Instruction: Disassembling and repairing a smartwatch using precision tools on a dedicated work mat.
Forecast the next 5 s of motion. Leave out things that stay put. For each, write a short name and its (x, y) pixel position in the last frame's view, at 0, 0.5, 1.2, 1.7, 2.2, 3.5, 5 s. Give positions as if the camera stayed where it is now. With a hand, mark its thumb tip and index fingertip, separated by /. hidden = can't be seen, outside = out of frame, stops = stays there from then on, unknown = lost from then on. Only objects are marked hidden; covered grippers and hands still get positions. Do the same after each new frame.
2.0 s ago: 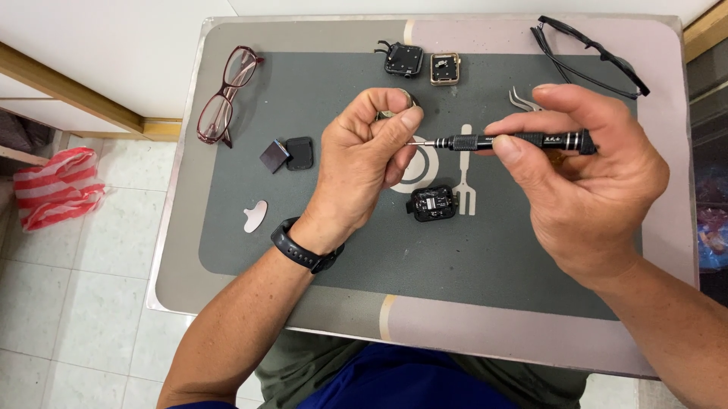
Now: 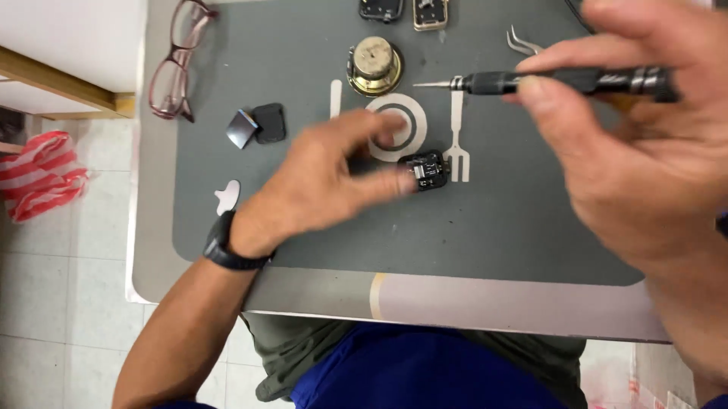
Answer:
black precision screwdriver: (552, 82) (510, 120) (466, 160) (460, 161) (457, 162) (460, 164) (493, 144)
opened black smartwatch body: (424, 172) (420, 161) (411, 153) stops
left hand: (406, 178)/(405, 128) (408, 180)/(415, 133) (405, 163)/(408, 125) (403, 162)/(408, 125) (401, 165)/(408, 124) (396, 168)/(410, 132) (407, 170)/(406, 125)

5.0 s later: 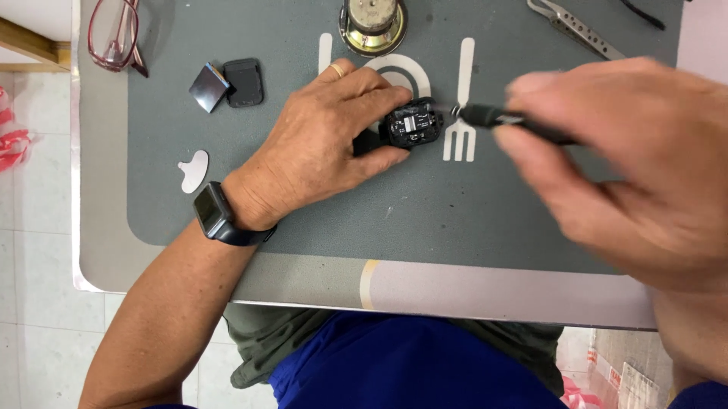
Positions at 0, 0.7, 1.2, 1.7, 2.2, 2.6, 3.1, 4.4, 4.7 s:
black precision screwdriver: (521, 122) (652, 71) (626, 76) (615, 84) (600, 90) (602, 92) (599, 90) hidden (572, 104)
opened black smartwatch body: (413, 124) (412, 88) (398, 89) (398, 89) (398, 88) (396, 84) (392, 79) (415, 120) (415, 128)
left hand: (406, 148)/(410, 94) (389, 80)/(391, 124) (377, 71)/(368, 124) (376, 73)/(367, 123) (372, 68)/(379, 123) (369, 64)/(381, 117) (364, 65)/(381, 106) (420, 150)/(415, 85) (415, 152)/(416, 88)
right hand: (507, 127)/(507, 112) (632, 75)/outside (609, 87)/outside (597, 84)/(710, 18) (585, 91)/(684, 27) (587, 99)/(681, 40) (590, 102)/(687, 37) unknown

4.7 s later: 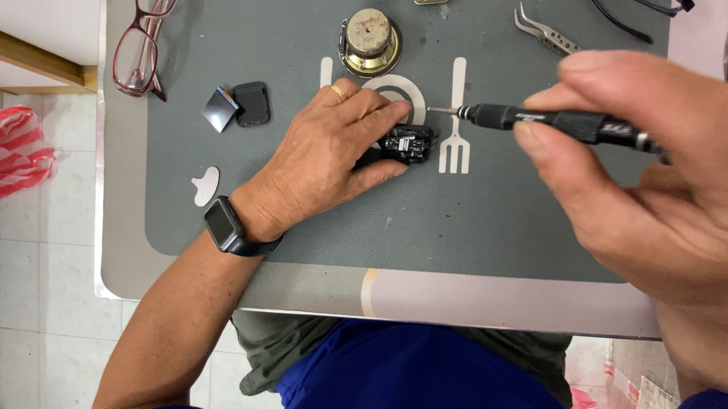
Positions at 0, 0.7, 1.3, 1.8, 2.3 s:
black precision screwdriver: (544, 120) (528, 130) (481, 161) (443, 162) (432, 159)
right hand: (527, 121)/(570, 74) (517, 128)/(547, 89) (477, 159)/(472, 132) (454, 144)/(448, 145) (445, 142)/(434, 143)

